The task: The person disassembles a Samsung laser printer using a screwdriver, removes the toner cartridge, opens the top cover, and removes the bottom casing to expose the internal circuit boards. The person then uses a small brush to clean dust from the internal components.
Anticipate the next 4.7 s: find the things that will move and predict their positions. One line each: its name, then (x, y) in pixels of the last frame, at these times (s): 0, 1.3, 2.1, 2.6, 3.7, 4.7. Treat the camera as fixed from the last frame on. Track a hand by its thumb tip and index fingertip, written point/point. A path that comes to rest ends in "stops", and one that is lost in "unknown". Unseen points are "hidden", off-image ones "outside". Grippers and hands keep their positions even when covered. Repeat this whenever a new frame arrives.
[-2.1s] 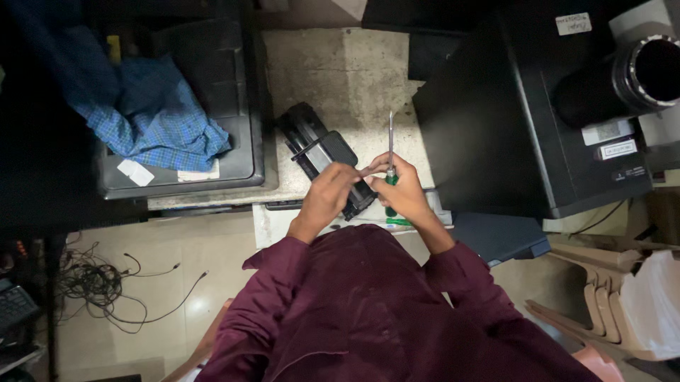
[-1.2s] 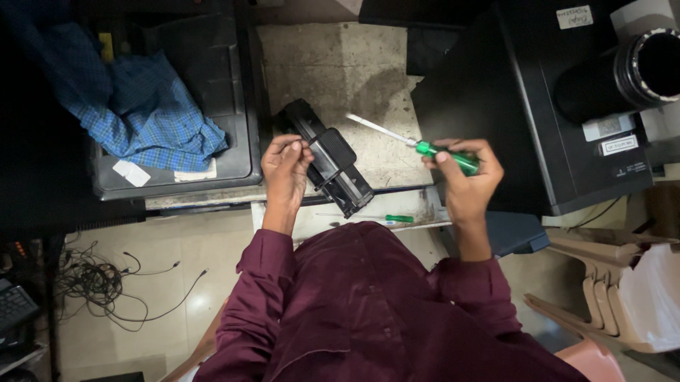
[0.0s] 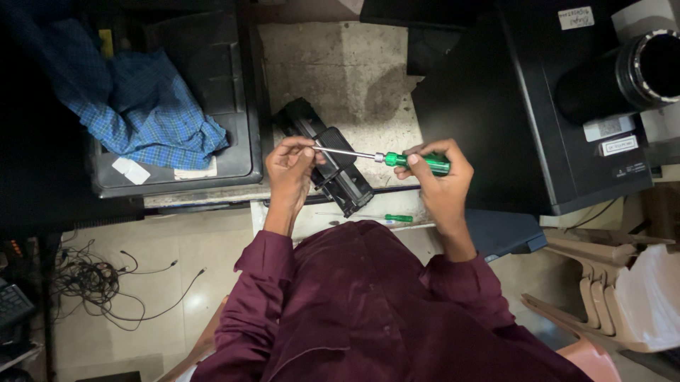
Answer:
large green-handled screwdriver: (380, 157) (392, 149) (426, 144) (485, 153) (465, 147) (409, 128)
black toner cartridge: (326, 156) (326, 156) (330, 143) (350, 149) (346, 152) (343, 144)
left hand: (311, 149)/(311, 142) (325, 148)/(323, 140) (357, 184)/(374, 172) (362, 173)/(353, 124) (352, 177)/(342, 128) (346, 172)/(335, 122)
right hand: (412, 155)/(420, 153) (429, 147)/(434, 143) (464, 150)/(469, 146) (532, 160)/(548, 150) (497, 147)/(524, 143) (425, 143)/(426, 103)

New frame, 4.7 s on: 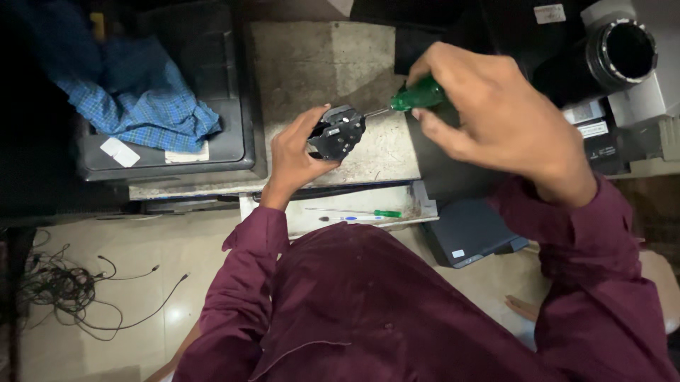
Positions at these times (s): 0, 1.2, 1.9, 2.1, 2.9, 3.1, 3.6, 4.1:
large green-handled screwdriver: (402, 102) (397, 93) stops
right hand: (416, 116)/(417, 77) (404, 97)/(413, 63) (405, 90)/(425, 60) (420, 97)/(420, 68) (404, 82)/(424, 48) (429, 97)/(421, 57) (408, 98)/(418, 58) (402, 78)/(418, 46)

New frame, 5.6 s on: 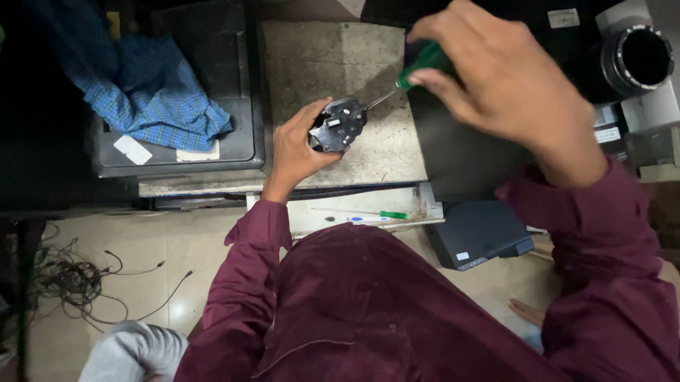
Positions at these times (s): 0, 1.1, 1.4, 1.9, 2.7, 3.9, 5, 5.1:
large green-handled screwdriver: (405, 82) (399, 80) (394, 82) (420, 81) (374, 207) hidden (373, 202) (373, 202)
black toner cartridge: (337, 125) (335, 127) (341, 129) (337, 127) (327, 115) (364, 169) (466, 80) (471, 78)
left hand: (341, 150)/(330, 100) (341, 151)/(328, 101) (341, 156)/(332, 105) (342, 150)/(330, 101) (341, 136)/(322, 88) (393, 208)/(413, 180) (447, 159)/(434, 102) (450, 148)/(444, 91)
right hand: (412, 79)/(419, 35) (433, 83)/(409, 55) (405, 88)/(395, 55) (438, 81)/(464, 54) (389, 213)/(391, 206) (420, 197)/(403, 191) (446, 178)/(459, 140) (444, 162)/(463, 128)

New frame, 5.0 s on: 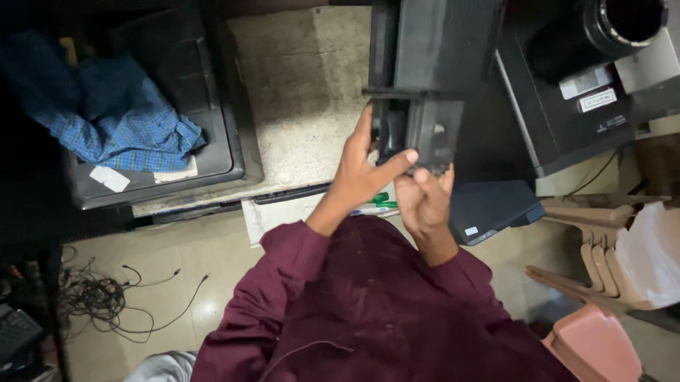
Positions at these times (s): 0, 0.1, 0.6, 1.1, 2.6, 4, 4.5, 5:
black toner cartridge: (427, 66) (432, 63) (460, 41) (484, 29) (491, 28) stops
blue checked cloth: (112, 111) (112, 111) (112, 111) (112, 111) (68, 135) (101, 247) (86, 244) (78, 242)
black Samsung laser printer: (159, 108) (159, 108) (159, 108) (159, 108) (159, 108) (157, 117) (153, 121) (174, 132)
left hand: (413, 153)/(394, 96) (415, 142)/(402, 83) (442, 55)/(438, 33) (474, 14)/outside (60, 160)/(37, 134) (126, 224)/(129, 214) (105, 222)/(120, 209) (104, 220)/(125, 202)
right hand: (416, 172)/(429, 130) (413, 156)/(431, 117) (438, 75)/(462, 61) (464, 61)/(481, 41) (316, 188)/(311, 179) (179, 39)/outside (161, 43)/(183, 27) (194, 54)/(193, 8)

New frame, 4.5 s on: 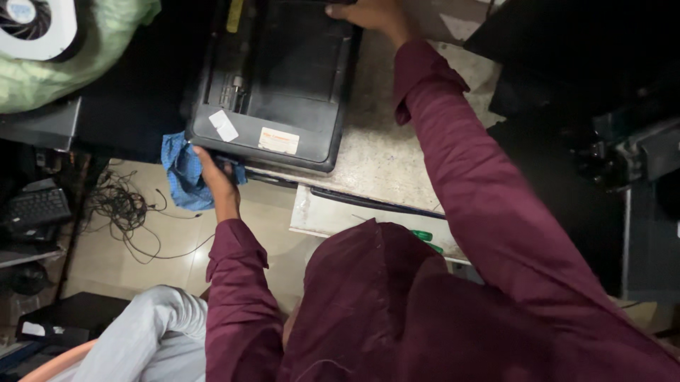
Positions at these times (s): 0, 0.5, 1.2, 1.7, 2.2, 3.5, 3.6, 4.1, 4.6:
blue checked cloth: (191, 173) (190, 170) (260, 109) (270, 92) (338, 101) stops
black Samsung laser printer: (276, 76) (292, 97) (373, 128) (408, 130) (404, 127) (425, 130) (425, 132) (427, 130) (427, 139)
left hand: (194, 150)/(206, 140) (193, 146)/(213, 136) (270, 79)/(280, 76) (235, 92)/(227, 99) (295, 168)/(304, 147) (318, 134)/(292, 99) (316, 139)/(290, 102) (313, 145)/(286, 110) (321, 134)/(293, 121)
right hand: (327, 14)/(349, 5) (361, 42)/outside (458, 153)/(496, 156) (482, 174)/(520, 186) (486, 209)/(500, 183) (528, 181)/(570, 164) (527, 184)/(570, 166) (527, 192)/(571, 172) (538, 182)/(572, 179)

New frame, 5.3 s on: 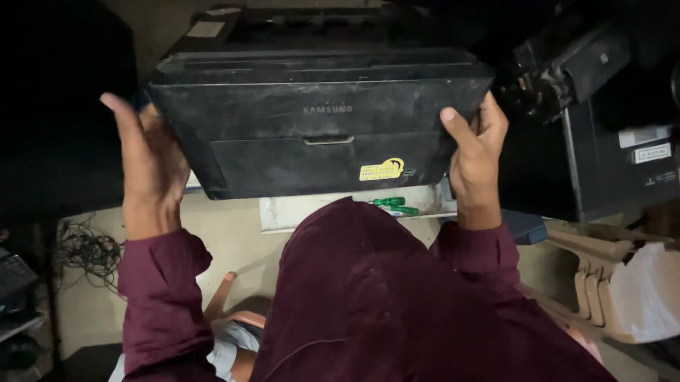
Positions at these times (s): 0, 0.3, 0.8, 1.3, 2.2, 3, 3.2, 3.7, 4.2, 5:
black toner cartridge: (576, 66) (576, 66) (576, 66) (576, 66) (589, 49) (596, 52) (594, 52) (607, 47) (568, 13) (521, 43)
black Samsung laser printer: (321, 98) (320, 98) (325, 117) (324, 113) (326, 107) (326, 104) (328, 106) (326, 106) (324, 105) (322, 100)
left hand: (106, 102)/(175, 115) (94, 92)/(199, 86) (222, 79)/(205, 31) (221, 86)/(213, 33) (225, 83)/(217, 30) (227, 80)/(218, 28) (227, 81)/(218, 27) (226, 79)/(219, 26) (225, 81)/(221, 27) (221, 76)/(216, 23)
right hand: (443, 110)/(452, 84) (453, 131)/(474, 79) (458, 216)/(482, 190) (545, 170)/(551, 160) (633, 51)/(633, 39) (624, 43)/(618, 30) (620, 41)/(614, 26) (602, 24)/(595, 6) (592, 9)/outside (581, 4)/outside

